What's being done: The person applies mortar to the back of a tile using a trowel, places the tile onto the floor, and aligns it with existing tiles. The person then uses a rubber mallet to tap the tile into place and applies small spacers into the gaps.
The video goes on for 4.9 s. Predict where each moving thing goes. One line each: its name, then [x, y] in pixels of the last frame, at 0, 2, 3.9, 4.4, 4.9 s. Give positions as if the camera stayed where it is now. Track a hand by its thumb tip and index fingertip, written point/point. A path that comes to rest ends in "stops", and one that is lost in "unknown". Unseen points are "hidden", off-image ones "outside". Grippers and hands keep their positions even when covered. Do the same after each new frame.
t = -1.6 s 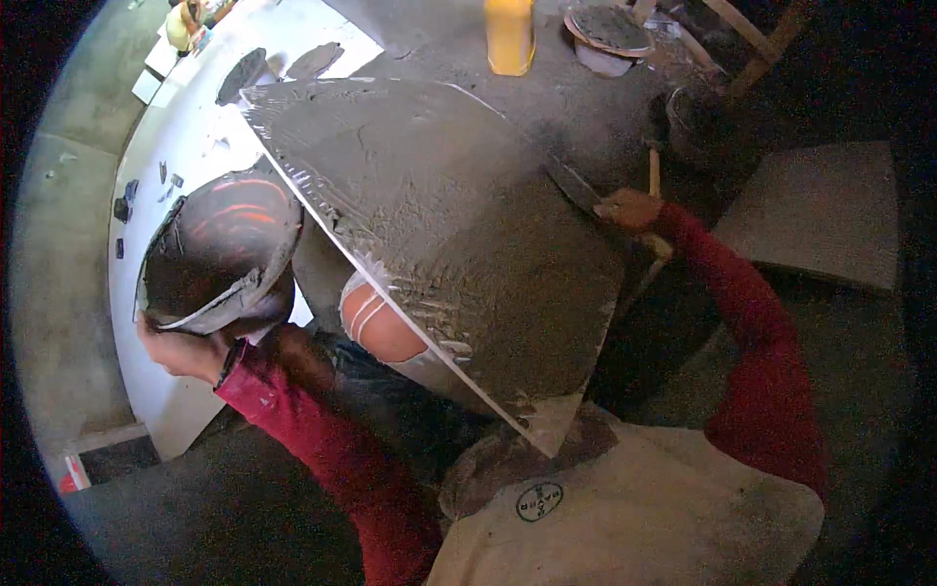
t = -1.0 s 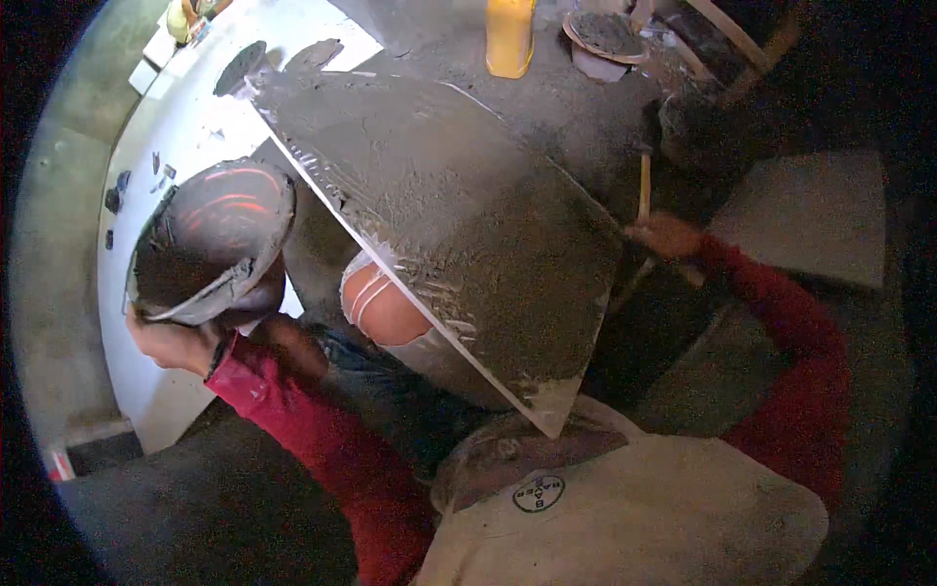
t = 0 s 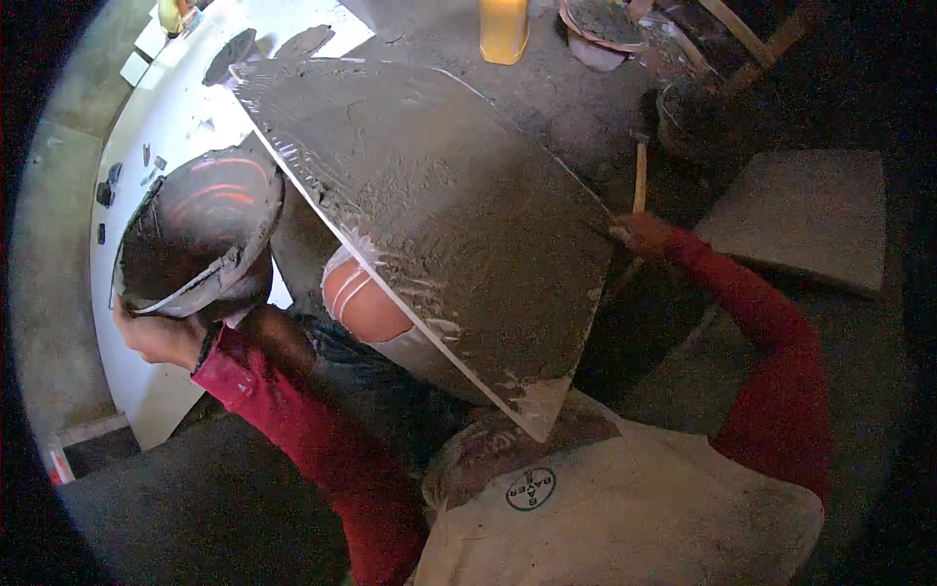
large white marble-look tile: [444, 220] [511, 100] [649, 96] [636, 86] [523, 31]
mortar-stained bucket: [202, 237] [223, 305] [221, 296] stops
wooden-handled trowel: [600, 223] [209, 257] stops
left hand: [116, 296]/[124, 275] [220, 335]/[212, 349] [545, 135]/[550, 142] [564, 142]/[571, 145] [450, 100]/[461, 102]
right hand: [617, 239]/[616, 224] [708, 110]/[726, 116] unknown

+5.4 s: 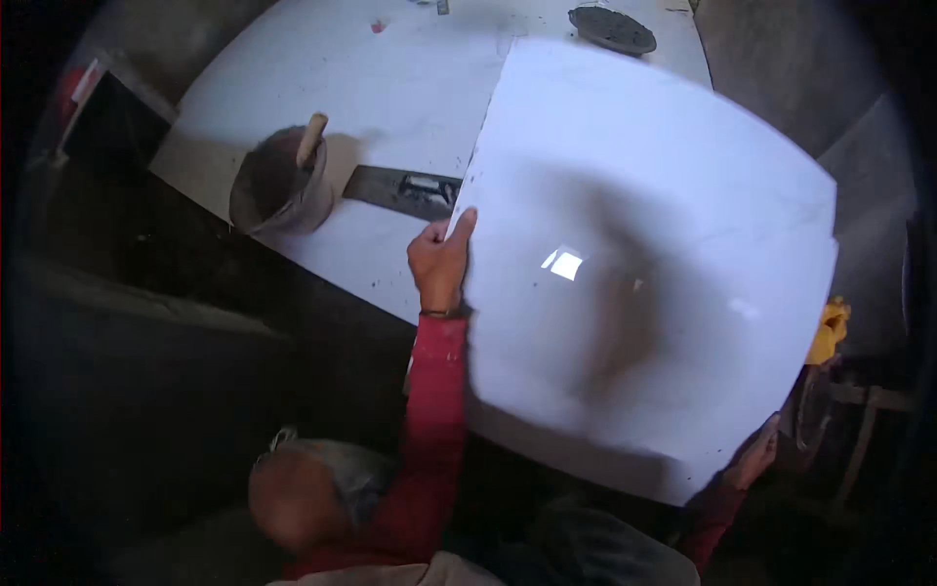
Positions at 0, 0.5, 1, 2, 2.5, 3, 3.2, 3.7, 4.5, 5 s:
large white marble-look tile: [637, 271] [566, 298] [555, 289] [577, 283] [572, 289] [557, 282] [564, 288] [575, 285] [587, 282] [586, 279]
left hand: [469, 215]/[463, 230] [455, 215]/[439, 235] [451, 200]/[437, 223] [477, 206]/[463, 220] [475, 213]/[458, 217] [457, 212]/[455, 210] [460, 105]/[452, 94] [445, 382]/[447, 394] [438, 365]/[442, 362] [431, 351]/[437, 354]
right hand: [777, 422]/[774, 412] [698, 389]/[682, 404] [699, 364]/[691, 382] [707, 355]/[700, 368] [707, 353]/[698, 362] [696, 351]/[694, 367] [695, 357]/[695, 372] [701, 376]/[705, 382] [693, 406]/[696, 418] [692, 405]/[694, 418]

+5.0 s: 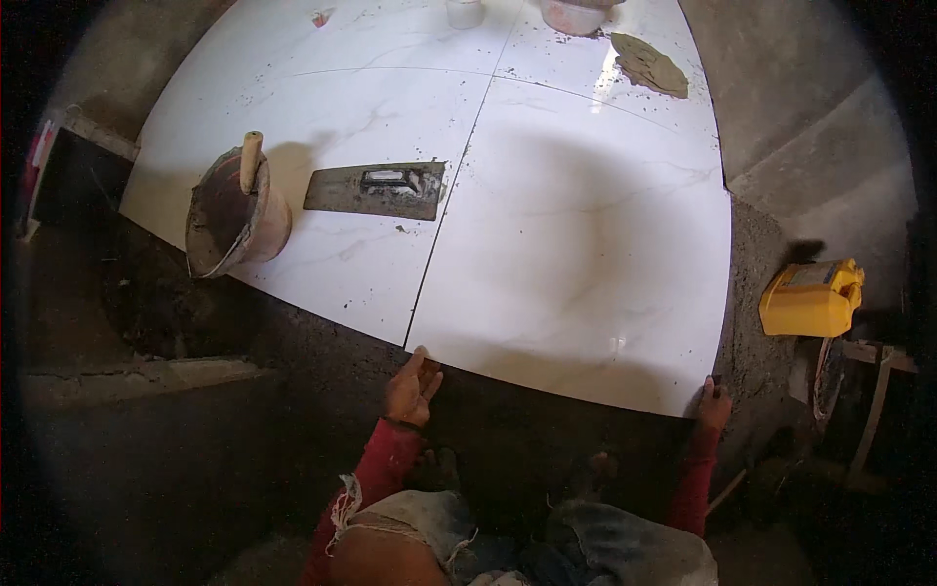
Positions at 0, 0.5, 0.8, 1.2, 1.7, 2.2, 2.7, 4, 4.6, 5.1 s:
black rubber mallet: hidden hidden hidden hidden hidden hidden hidden [651, 196] [706, 306] [724, 295]
left hand: [418, 350]/[426, 350] [417, 348]/[422, 355] [423, 346]/[427, 355] [417, 346]/[425, 353] [407, 336]/[396, 343] [479, 284]/[476, 243] [513, 231]/[481, 183] [549, 174]/[524, 135] [482, 239]/[452, 201] [504, 378]/[510, 313]
right hand: [708, 375]/[710, 387] [705, 375]/[706, 389] [709, 375]/[711, 390] [708, 375]/[711, 390] [670, 328]/[694, 316] [722, 411]/[727, 405] [661, 540]/[667, 542] [648, 250]/[654, 255] [675, 339]/[672, 346] [717, 326]/[712, 318]

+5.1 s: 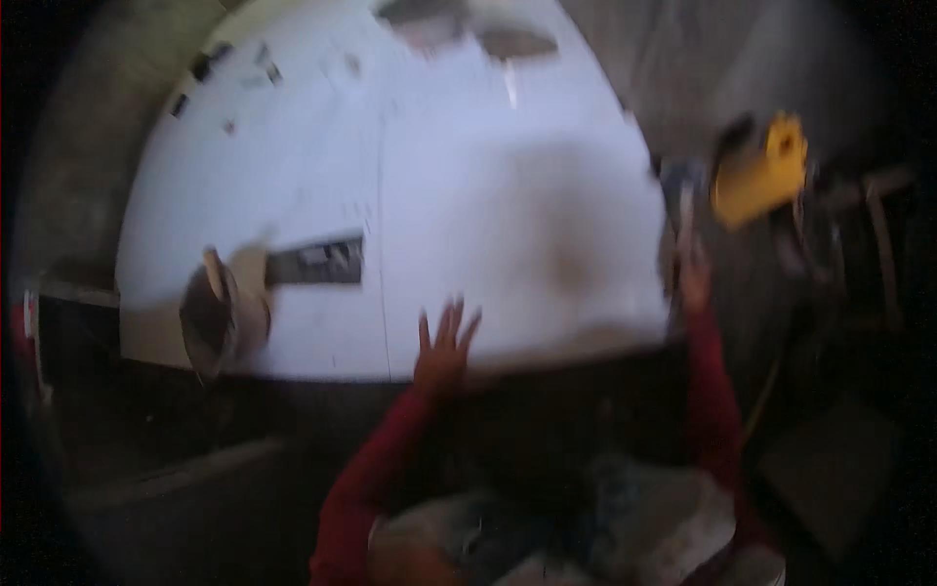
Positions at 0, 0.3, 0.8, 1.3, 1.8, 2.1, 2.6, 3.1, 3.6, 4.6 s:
black rubber mallet: [685, 212] [716, 195] [684, 144] [646, 141] [607, 84] [590, 63] [578, 96] [620, 76] [549, 168] [612, 196]
left hand: [498, 373]/[480, 311] [503, 381]/[491, 329] [504, 380]/[495, 335] [514, 377]/[508, 331] [516, 374]/[510, 327] [545, 379]/[533, 308] unknown
right hand: [690, 245]/[684, 239] [726, 217]/[723, 208] [697, 166]/[692, 159] [668, 182]/[669, 161] [592, 151]/[604, 137] [585, 138]/[593, 139] [594, 153]/[605, 157] [593, 159]/[600, 156] [589, 218]/[596, 198] [622, 255]/[622, 256]

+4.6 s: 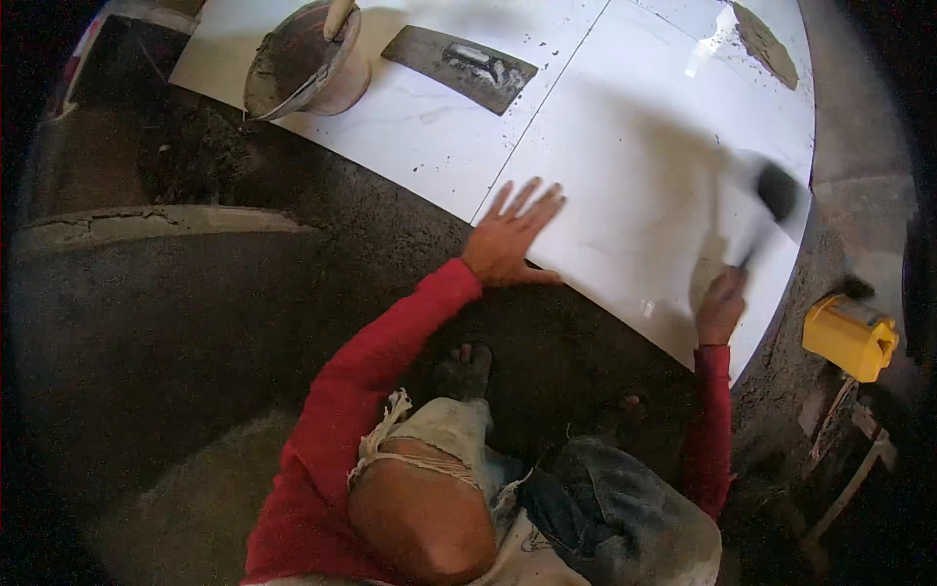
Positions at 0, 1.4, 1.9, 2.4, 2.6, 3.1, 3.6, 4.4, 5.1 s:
black rubber mallet: [764, 223] [760, 244] [790, 214] [853, 201] [825, 143] [843, 211] [823, 323] [730, 291] [794, 409]
left hand: [560, 289]/[567, 204] [538, 267]/[512, 186] [607, 255]/[607, 177] [663, 246]/[668, 175] unknown
right hand: [739, 272]/[733, 272] [727, 295]/[732, 295] [751, 284]/[754, 290] [801, 226]/[796, 230] [794, 199]/[789, 208] [785, 241]/[786, 237] [745, 333]/[765, 323] [732, 356]/[735, 350] [731, 378]/[736, 372]

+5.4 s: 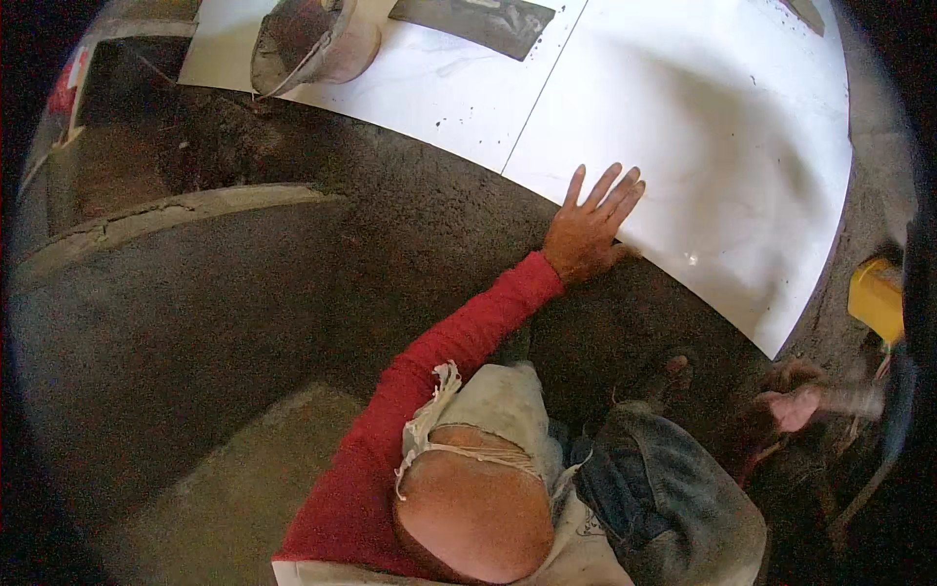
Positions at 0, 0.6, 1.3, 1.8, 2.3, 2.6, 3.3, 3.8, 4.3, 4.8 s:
black rubber mallet: [867, 403] [782, 311] [756, 304] [830, 394] [739, 262] [714, 238] [744, 197] [865, 209] [851, 263] [819, 213]
left hand: [639, 253]/[642, 185] [632, 250]/[642, 182] [646, 258]/[638, 180] [649, 259]/[622, 172] [648, 259]/[572, 167] [647, 258]/[570, 165] [638, 203]/[580, 128] [659, 61]/[618, 3] [681, 6]/outside outside
right hand: [801, 368]/[807, 360] [751, 363]/[762, 354] [739, 355]/[753, 341] [725, 353]/[733, 329] [715, 331]/[726, 316] [712, 322]/[723, 307] [751, 283]/[758, 277] [815, 272]/[813, 266] [811, 279]/[810, 275] [800, 277]/[800, 275]

